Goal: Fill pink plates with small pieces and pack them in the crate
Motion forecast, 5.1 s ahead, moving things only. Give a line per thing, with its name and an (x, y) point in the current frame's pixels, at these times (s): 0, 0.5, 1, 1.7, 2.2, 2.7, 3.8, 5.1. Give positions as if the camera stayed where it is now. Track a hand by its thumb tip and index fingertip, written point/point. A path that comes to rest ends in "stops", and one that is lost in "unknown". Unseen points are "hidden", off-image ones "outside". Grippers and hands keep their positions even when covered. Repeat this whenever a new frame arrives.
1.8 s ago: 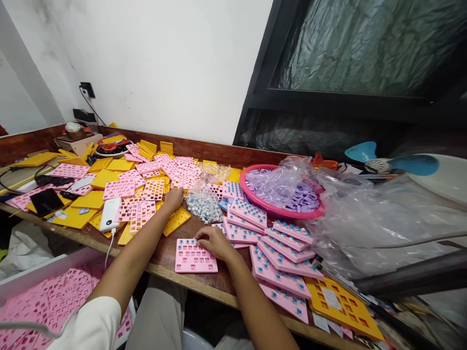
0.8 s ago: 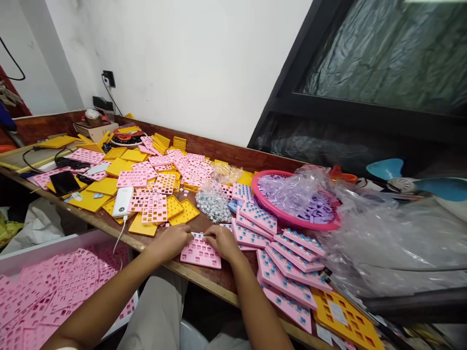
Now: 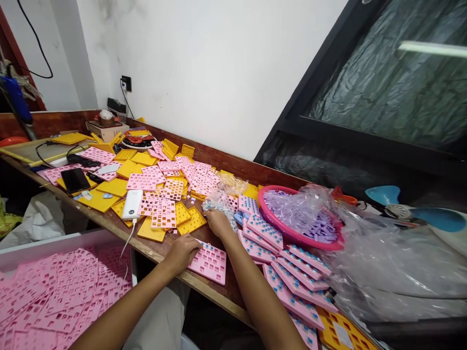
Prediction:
pink plate with square holes: (207, 261) (209, 262) (208, 265) (208, 265) (208, 265) (205, 271) (205, 270) (207, 264)
left hand: (199, 249)/(203, 251) (201, 252)/(202, 252) (213, 229)/(215, 231) (219, 221)/(220, 219) (219, 220)/(219, 217) (204, 251)/(204, 251) (203, 254)/(202, 256) (205, 261)/(204, 260)
right hand: (208, 218)/(203, 217) (208, 217)/(207, 216) (238, 230)/(234, 225) (223, 255)/(216, 252) (219, 257)/(213, 255) (217, 258)/(212, 257) (215, 235)/(216, 233) (227, 258)/(220, 258)

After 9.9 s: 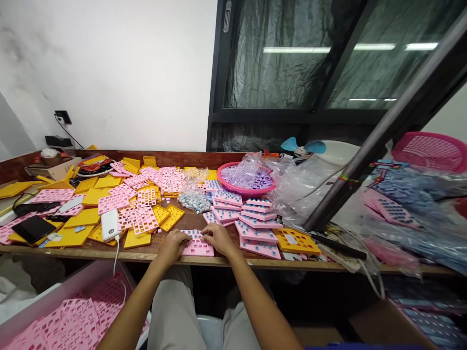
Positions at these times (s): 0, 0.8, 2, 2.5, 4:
left hand: (187, 242)/(192, 240) (186, 240)/(189, 237) (194, 246)/(198, 234) (198, 246)/(202, 232) (198, 243)/(195, 226)
right hand: (203, 235)/(200, 233) (199, 236)/(197, 236) (199, 246)/(196, 238) (201, 242)/(198, 237) (199, 235)/(195, 236)

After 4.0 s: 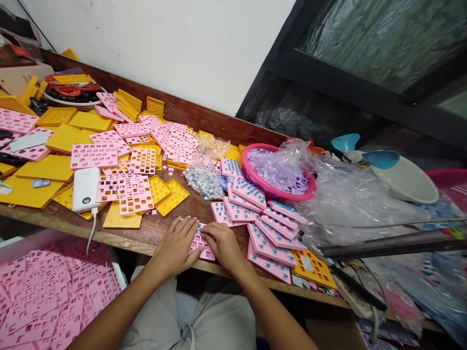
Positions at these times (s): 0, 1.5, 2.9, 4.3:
left hand: (202, 248)/(203, 224) (192, 216)/(200, 214) (187, 243)/(190, 241) (203, 180)/(201, 166)
right hand: (204, 234)/(199, 233) (211, 193)/(208, 194) (212, 236)/(208, 234) (208, 208)/(210, 203)

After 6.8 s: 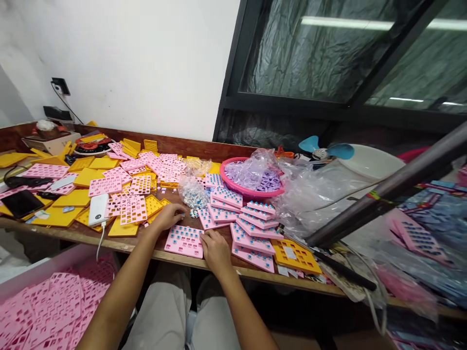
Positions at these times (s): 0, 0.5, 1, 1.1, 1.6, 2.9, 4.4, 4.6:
small blue and white piece: hidden (192, 214) (191, 226) (193, 232) hidden hidden hidden hidden
left hand: (184, 216)/(188, 214) (180, 241)/(186, 240) (181, 240)/(187, 238) (182, 240)/(187, 237) (182, 240)/(187, 238) (179, 244)/(185, 242) (185, 242)/(189, 239) (185, 243)/(190, 243)
right hand: (202, 239)/(198, 236) (194, 220)/(191, 216) (193, 227)/(189, 222) (194, 234)/(191, 228) (189, 241)/(185, 238) (196, 215)/(194, 218) (197, 240)/(195, 242) (197, 243)/(194, 245)

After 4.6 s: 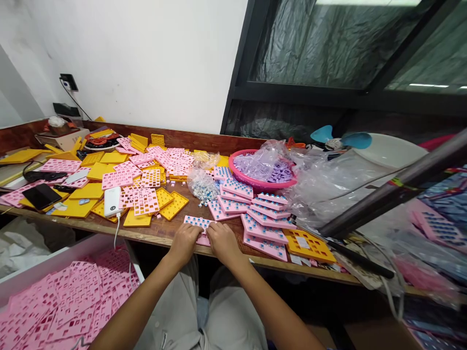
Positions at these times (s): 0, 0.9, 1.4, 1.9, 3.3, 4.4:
small blue and white piece: hidden (203, 203) (220, 230) (215, 235) hidden hidden
left hand: (198, 233)/(203, 233) (199, 235)/(203, 237) (203, 203)/(202, 204) (195, 214)/(196, 210) (183, 237)/(187, 237) (201, 192)/(201, 187)
right hand: (209, 234)/(206, 236) (204, 203)/(202, 201) (220, 231)/(217, 227) (217, 235)/(212, 232) unknown

